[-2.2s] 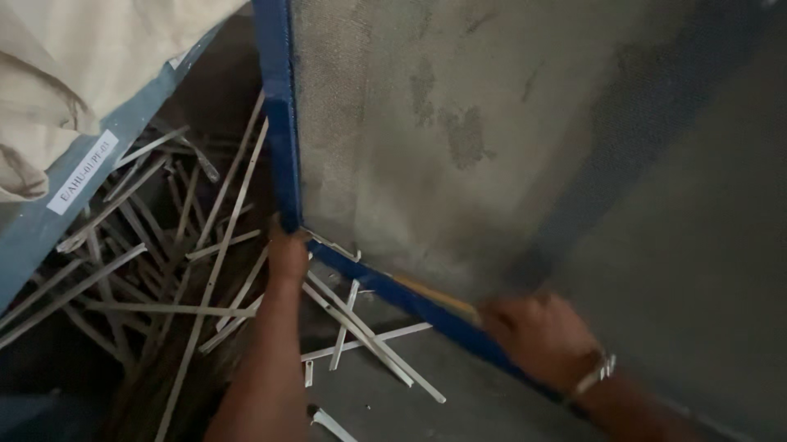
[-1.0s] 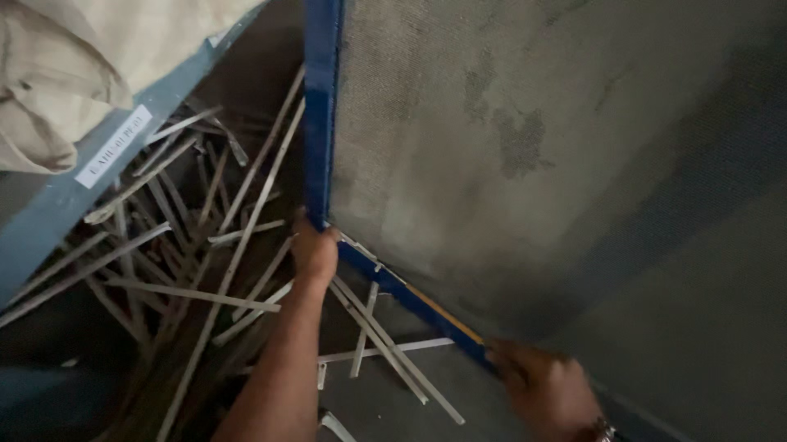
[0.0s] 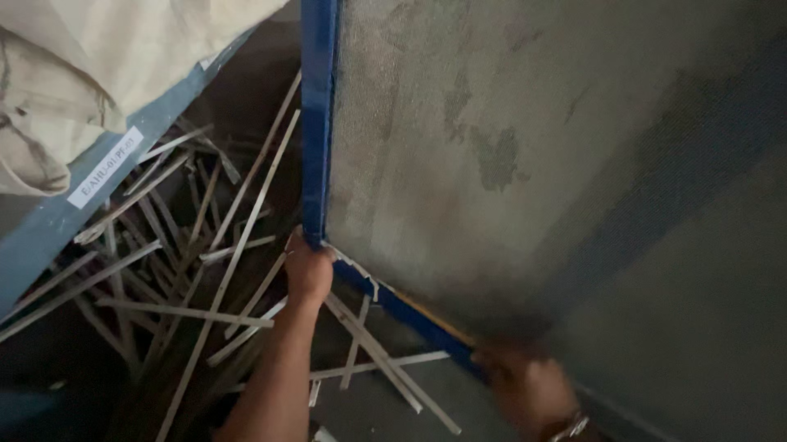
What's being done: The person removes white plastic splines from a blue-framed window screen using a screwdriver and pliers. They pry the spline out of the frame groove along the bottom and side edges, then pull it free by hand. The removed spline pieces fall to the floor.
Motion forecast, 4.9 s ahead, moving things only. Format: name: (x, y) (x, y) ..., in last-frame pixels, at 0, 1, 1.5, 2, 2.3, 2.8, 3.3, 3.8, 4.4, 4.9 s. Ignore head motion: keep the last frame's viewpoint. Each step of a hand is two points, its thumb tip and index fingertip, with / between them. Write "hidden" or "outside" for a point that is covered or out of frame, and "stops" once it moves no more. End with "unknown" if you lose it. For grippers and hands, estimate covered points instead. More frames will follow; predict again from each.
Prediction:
green-handled screwdriver with yellow shaft: (448, 327) (451, 326) (371, 235) (373, 250) (399, 248) (426, 293) (450, 300) (498, 309) (446, 319) (440, 323)
blue-framed mesh screen: (551, 184) (538, 186) (543, 177) (571, 200) stops
left hand: (330, 249)/(302, 223) (335, 248)/(303, 219) (345, 247)/(303, 214) (390, 265)/(380, 290) (390, 270)/(385, 291) (390, 276)/(389, 285) (402, 282)/(394, 306) (392, 270)/(385, 291) (378, 264)/(377, 284) (371, 262)/(376, 278)
right hand: (485, 362)/(476, 342) (487, 366)/(474, 342) (380, 188)/(390, 188) (401, 221)/(408, 225) (422, 241)/(436, 240) (454, 317)/(463, 305) (474, 325)/(482, 317) (536, 361)/(556, 371) (484, 352)/(477, 333) (482, 355)/(474, 333)

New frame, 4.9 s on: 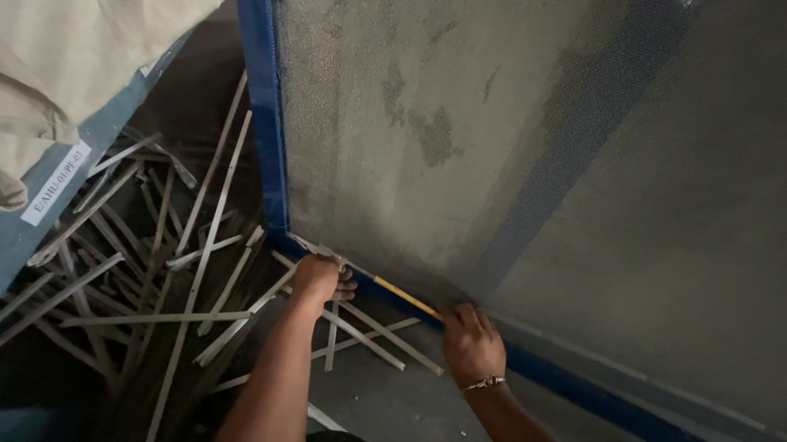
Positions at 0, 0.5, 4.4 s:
green-handled screwdriver with yellow shaft: (412, 301) (416, 286) (571, 390)
blue-framed mesh screen: (510, 178) (510, 178) (695, 240)
bent white plastic spline: (322, 252) (254, 236) hidden
left hand: (339, 253)/(347, 267) (274, 234)/(238, 237) outside
right hand: (453, 325)/(443, 306) (453, 314)/(444, 300) outside/(639, 428)

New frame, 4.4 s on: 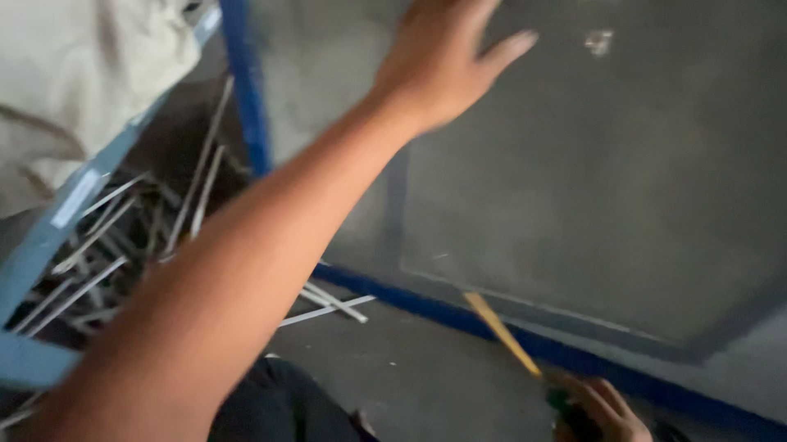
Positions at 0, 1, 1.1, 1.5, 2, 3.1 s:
green-handled screwdriver with yellow shaft: (512, 345) (382, 253) (380, 255) (384, 244) (472, 288) (456, 310)
blue-framed mesh screen: (516, 184) (495, 174) (498, 172) (499, 174) (489, 189) (459, 194)
left hand: (525, 47)/outside (310, 264)/(296, 253) (313, 267)/(300, 255) (328, 266)/(295, 253) (326, 273)/(294, 261) (314, 273)/(271, 250)
right hand: (566, 398)/(567, 367) (414, 256)/(412, 241) (409, 258)/(406, 242) (414, 247)/(415, 235) (520, 284)/(520, 279) (513, 323)/(508, 311)

